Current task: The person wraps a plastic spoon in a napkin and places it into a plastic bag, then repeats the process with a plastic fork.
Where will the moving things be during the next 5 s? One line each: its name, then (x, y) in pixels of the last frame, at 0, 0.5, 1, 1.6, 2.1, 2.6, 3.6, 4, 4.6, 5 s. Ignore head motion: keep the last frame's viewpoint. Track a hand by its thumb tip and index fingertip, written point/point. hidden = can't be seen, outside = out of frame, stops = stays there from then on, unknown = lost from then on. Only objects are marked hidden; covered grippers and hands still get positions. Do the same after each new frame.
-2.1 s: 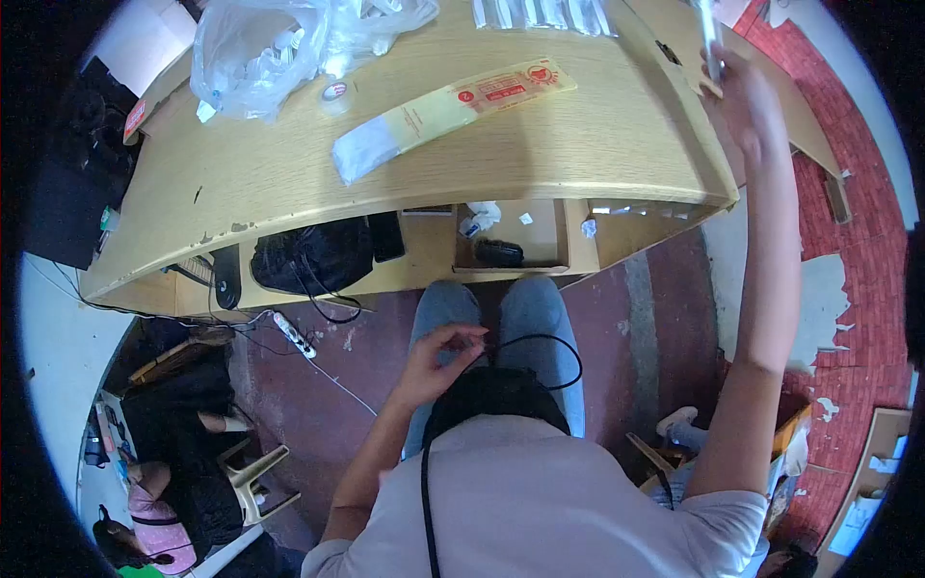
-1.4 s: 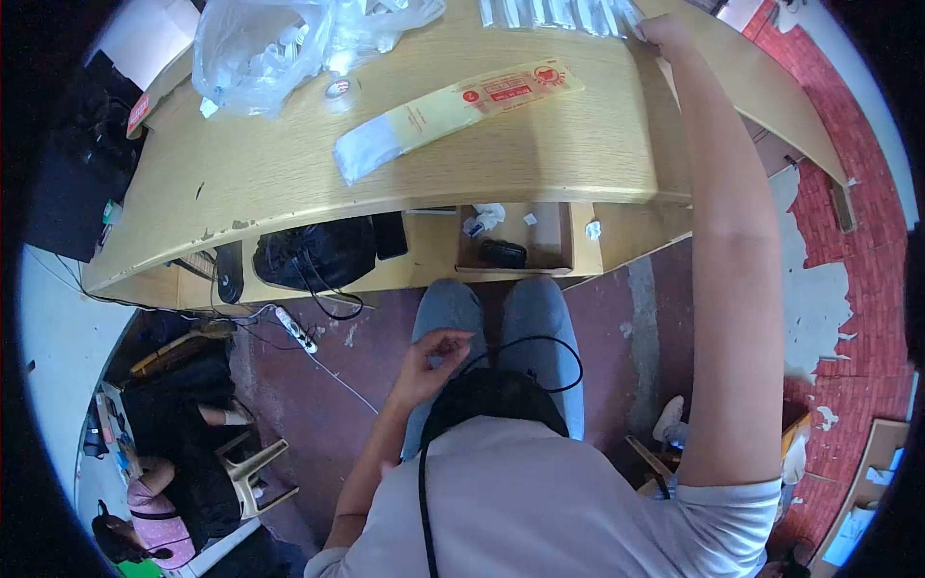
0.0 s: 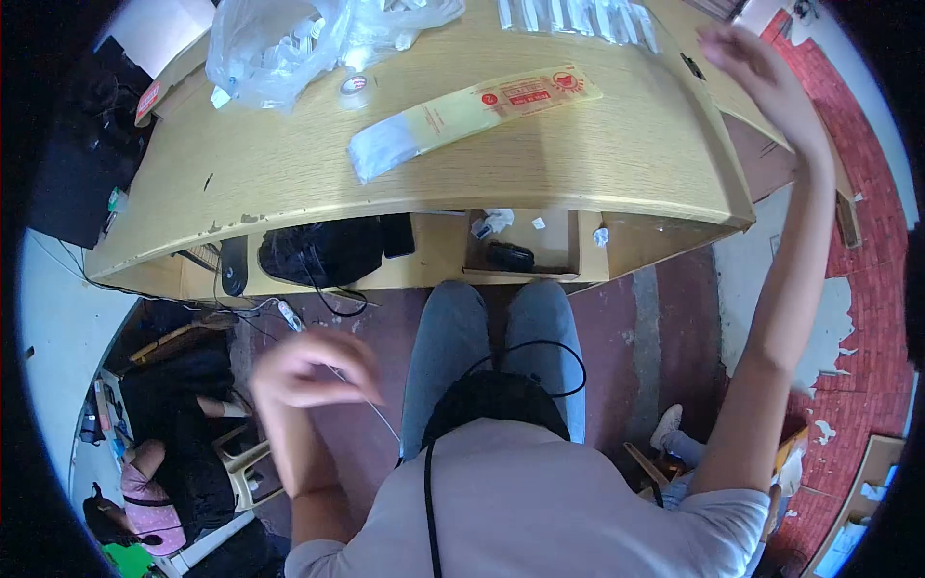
white paper napkin: hidden hidden hidden hidden hidden hidden (450, 388) (491, 359) (497, 342) (496, 342)
left hand: (360, 401)/(368, 396) (208, 77)/(204, 73) (221, 77)/(205, 82) (210, 75)/(200, 83) (215, 79)/(198, 80) (202, 69)/(202, 73) (411, 393)/(421, 380) (462, 356)/(435, 294) (446, 329)/(486, 318) (444, 339)/(475, 318)
right hand: (714, 53)/(706, 35) (644, 417)/(632, 385) (617, 379)/(610, 360) (607, 373)/(601, 354) (604, 374)/(597, 354) (600, 371)/(593, 351) (487, 394)/(487, 336) (525, 358)/(528, 346) (540, 335)/(543, 328) (540, 331)/(541, 325)

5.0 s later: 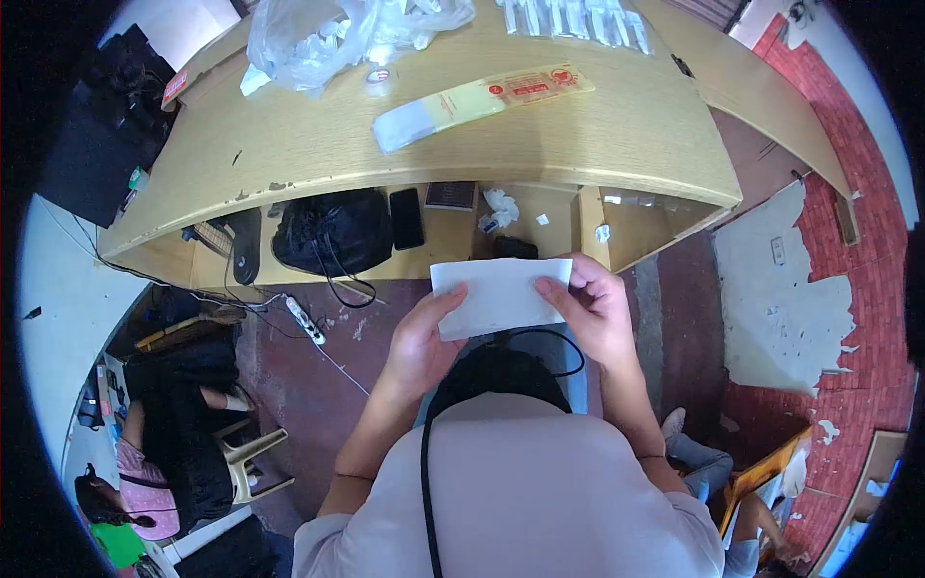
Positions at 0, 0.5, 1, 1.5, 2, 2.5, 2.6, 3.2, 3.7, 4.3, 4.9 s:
white paper napkin: (500, 296) (501, 292) (499, 283) (493, 275) (473, 285) (470, 302) (469, 302) (469, 296) (472, 297) (472, 292) (484, 270)
white plastic spoon: hidden hidden hidden hidden hidden hidden hidden hidden (316, 18) outside (497, 252)
left hand: (452, 290)/(480, 277) (457, 285)/(486, 272) (448, 277)/(477, 265) (443, 272)/(473, 259) (434, 281)/(454, 273) (449, 297)/(469, 297) (442, 295)/(466, 297) (443, 291)/(461, 290) (443, 289)/(465, 290) (441, 285)/(463, 282) (458, 263)/(486, 251)
right hand: (540, 285)/(541, 281) (543, 279)/(543, 273) (552, 265)/(550, 262) (543, 288)/(542, 261) (367, 32)/(369, 25) (331, 45)/(332, 40) (326, 46)/(330, 40) (317, 54)/(324, 48) (312, 38)/(320, 42) (302, 11)/outside (549, 294)/(564, 291)

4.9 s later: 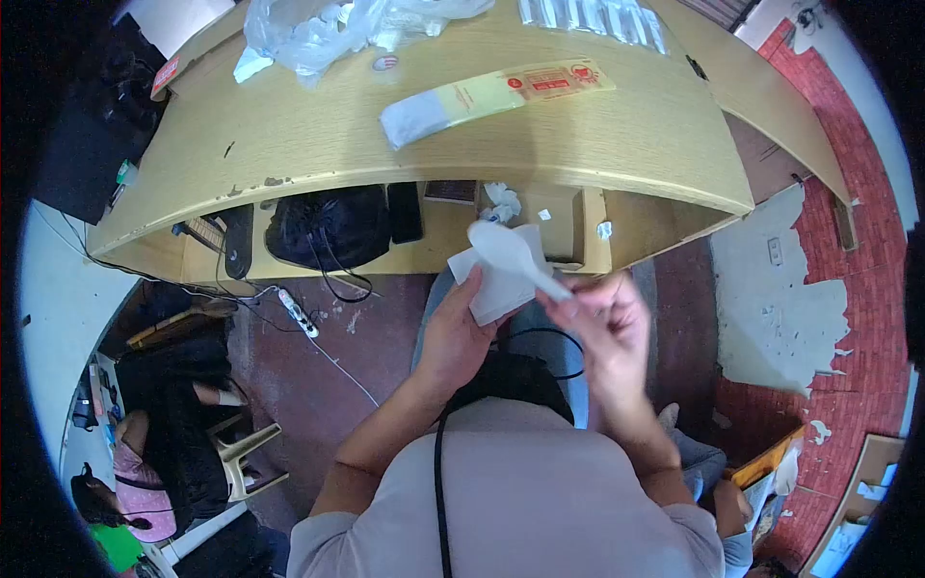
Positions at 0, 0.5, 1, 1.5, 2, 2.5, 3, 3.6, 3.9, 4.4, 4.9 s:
white paper napkin: (499, 276) (524, 262) (519, 264) (524, 262) (514, 257) stops
white plastic spoon: (517, 260) (535, 282) (529, 286) (518, 285) (520, 278) (508, 295) (511, 301) hidden hidden hidden hidden
left hand: (472, 269)/(500, 254) (470, 272)/(513, 249) (491, 278)/(498, 255) (465, 264)/(501, 242) (482, 272)/(509, 248) (493, 264)/(500, 259) (502, 256)/(497, 249) stops
right hand: (571, 306)/(586, 303) (566, 320)/(556, 319) (555, 321)/(543, 323) (539, 321)/(526, 325) (537, 317)/(524, 327) (519, 322)/(509, 331) (513, 316)/(512, 310) (510, 299)/(516, 277) (511, 286)/(509, 267) (518, 286)/(510, 279) (516, 288)/(514, 277)

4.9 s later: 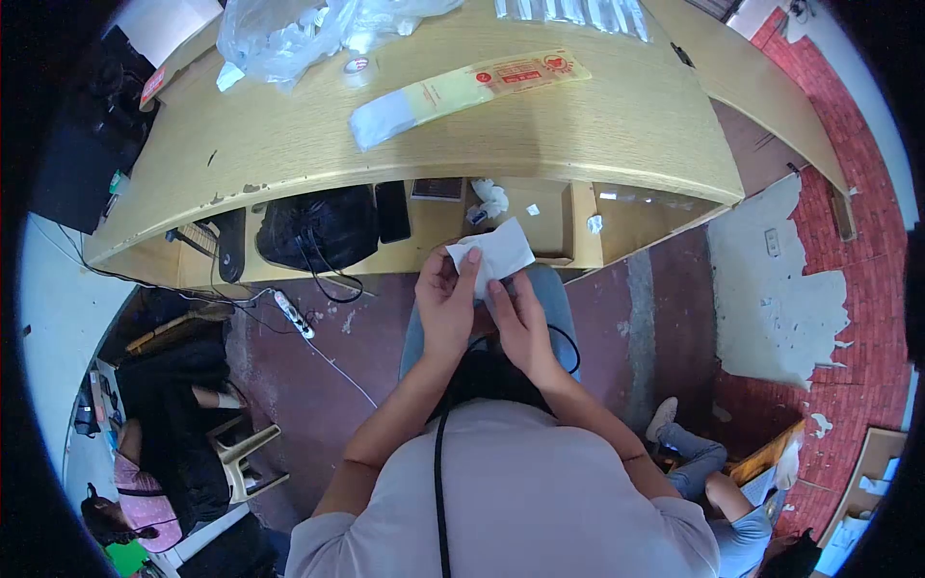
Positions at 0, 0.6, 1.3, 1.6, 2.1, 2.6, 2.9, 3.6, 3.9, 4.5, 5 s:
white paper napkin: (491, 254) (498, 264) (492, 272) (499, 271) (507, 275) (510, 284) (516, 281) (513, 281) (512, 280) (511, 279) (531, 238)
white plastic spoon: hidden (499, 315) (499, 328) (506, 329) (517, 332) (519, 336) (525, 333) (521, 333) (521, 332) (520, 334) (522, 304)
white plastic fork: hidden hidden hidden hidden hidden hidden hidden hidden hidden outside (466, 284)
left hand: (475, 254)/(473, 250) (481, 261)/(477, 257) (486, 278)/(484, 273) (490, 276)/(489, 272) (473, 263)/(475, 263) outside outside outside outside outside (485, 328)/(479, 293)
right hand: (494, 286)/(493, 274) (494, 286)/(494, 267) (493, 295)/(489, 279) (502, 293)/(497, 275) (507, 296)/(500, 275) (512, 305)/(507, 289) (520, 304)/(515, 287) (518, 302)/(512, 283) (517, 301)/(511, 283) (514, 301)/(508, 285) (525, 265)/(522, 248)

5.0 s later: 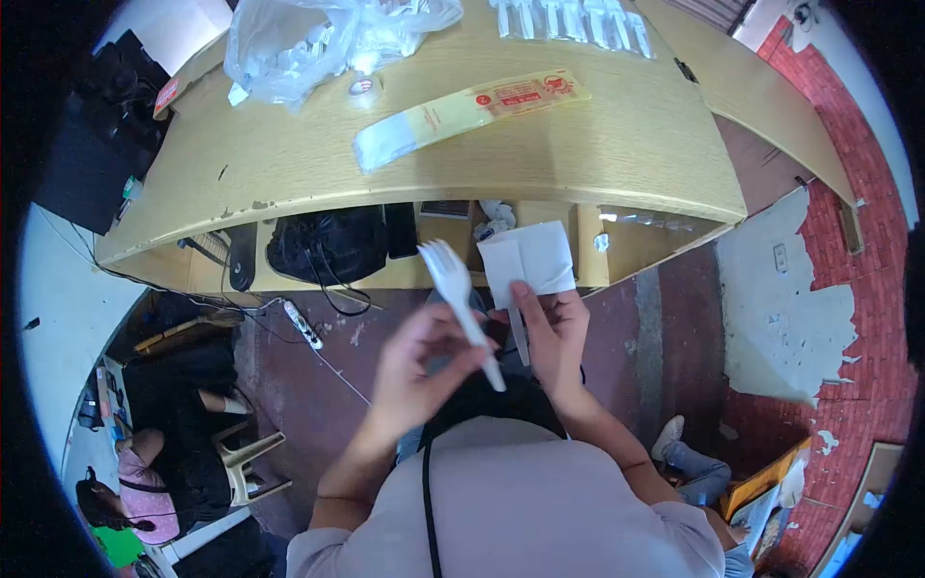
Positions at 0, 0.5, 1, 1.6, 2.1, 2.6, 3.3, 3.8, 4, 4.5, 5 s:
white paper napkin: (528, 260) (532, 258) (531, 260) (523, 259) (507, 262) (482, 253) (473, 246) (481, 253) (483, 256) (479, 268) (476, 264)
white plastic fork: (461, 305) (505, 302) (503, 301) (504, 298) (497, 311) (489, 299) (489, 288) (493, 292) (494, 295) stops
left hand: (479, 349)/(474, 315) (509, 344)/(508, 336) (504, 344)/(498, 345) (499, 332)/(491, 306) (486, 258)/(489, 256) (469, 247)/(474, 248) (440, 261)/(456, 242) (452, 286)/(461, 250) (466, 290)/(467, 248) (468, 279)/(467, 250) (465, 268)/(465, 244)
right hand: (521, 287)/(519, 270) (523, 286)/(518, 277) (524, 288)/(515, 273) (511, 292)/(513, 275) (498, 298)/(502, 278) (496, 317)/(494, 305) (501, 310)/(500, 293) (509, 309)/(503, 296) (512, 309)/(499, 300) (511, 309)/(486, 313) (511, 306)/(489, 313)

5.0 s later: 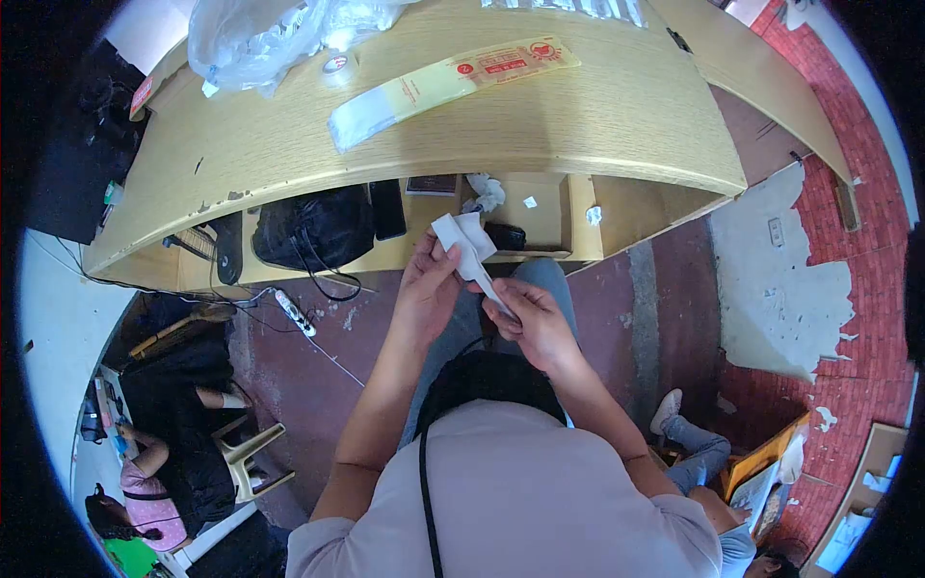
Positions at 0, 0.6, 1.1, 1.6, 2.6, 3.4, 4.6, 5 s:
white paper napkin: (464, 241) (459, 239) (460, 237) (462, 239) (454, 251) (462, 243) (482, 253) (482, 254)
white plastic fork: (481, 279) (478, 281) (482, 273) (485, 275) (479, 289) (476, 281) (494, 305) hidden
left hand: (452, 246)/(452, 221) (449, 241)/(464, 221) (447, 233)/(460, 212) (437, 238)/(463, 208) (435, 255)/(448, 218) (467, 240)/(460, 221) (486, 254)/(483, 234) (484, 252)/(480, 232)
right hand: (503, 284)/(479, 292) (492, 283)/(474, 293) (487, 290)/(487, 271) (493, 288)/(476, 283) (490, 296)/(471, 300) (483, 290)/(478, 286) (486, 282)/(492, 266) (481, 291)/(491, 279)

